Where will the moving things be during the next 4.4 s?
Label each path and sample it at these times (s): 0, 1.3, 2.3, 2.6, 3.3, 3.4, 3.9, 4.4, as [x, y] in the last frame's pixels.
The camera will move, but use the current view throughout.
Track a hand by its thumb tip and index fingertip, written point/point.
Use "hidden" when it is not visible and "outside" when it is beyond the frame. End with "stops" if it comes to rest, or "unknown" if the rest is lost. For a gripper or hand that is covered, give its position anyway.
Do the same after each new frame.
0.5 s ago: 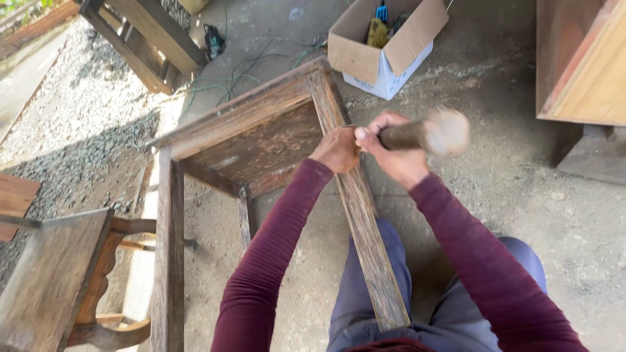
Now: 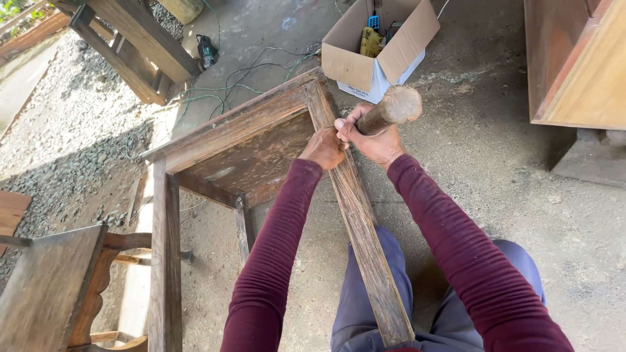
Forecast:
large chisel with long wooden handle: [377, 118] [417, 236] [468, 152] [447, 109] [461, 167] [466, 179] [499, 253] [469, 166]
left hand: [342, 147]/[342, 142] [365, 240]/[371, 224] [373, 175]/[381, 169] [357, 152]/[363, 143] [354, 187]/[359, 177] [355, 198]/[361, 186] [367, 243]/[372, 237] [367, 191]/[370, 182]
right hand: [338, 122]/[349, 126] [370, 226]/[382, 235] [393, 160]/[407, 158] [382, 127]/[394, 126] [389, 167]/[402, 168] [391, 178]/[405, 179] [409, 235]/[426, 240] [385, 176]/[403, 176]

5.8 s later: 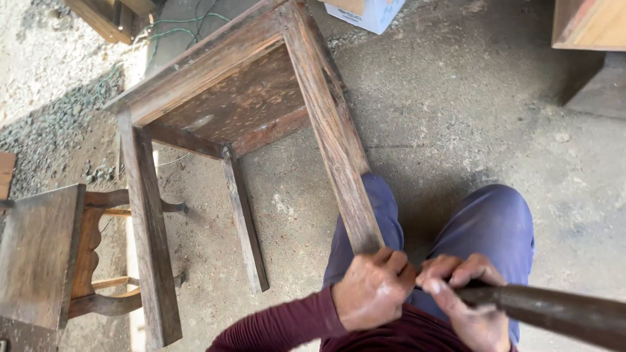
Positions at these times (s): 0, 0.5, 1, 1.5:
large chisel with long wooden handle: [538, 307] [463, 106] [475, 107] [474, 113]
left hand: [398, 282]/[403, 270] [359, 138]/[357, 130] [355, 162]/[359, 141] [325, 145]/[323, 134]
right hand: [430, 274]/[457, 276] [368, 121]/[389, 118] [378, 127]/[394, 126] [379, 112]/[395, 112]

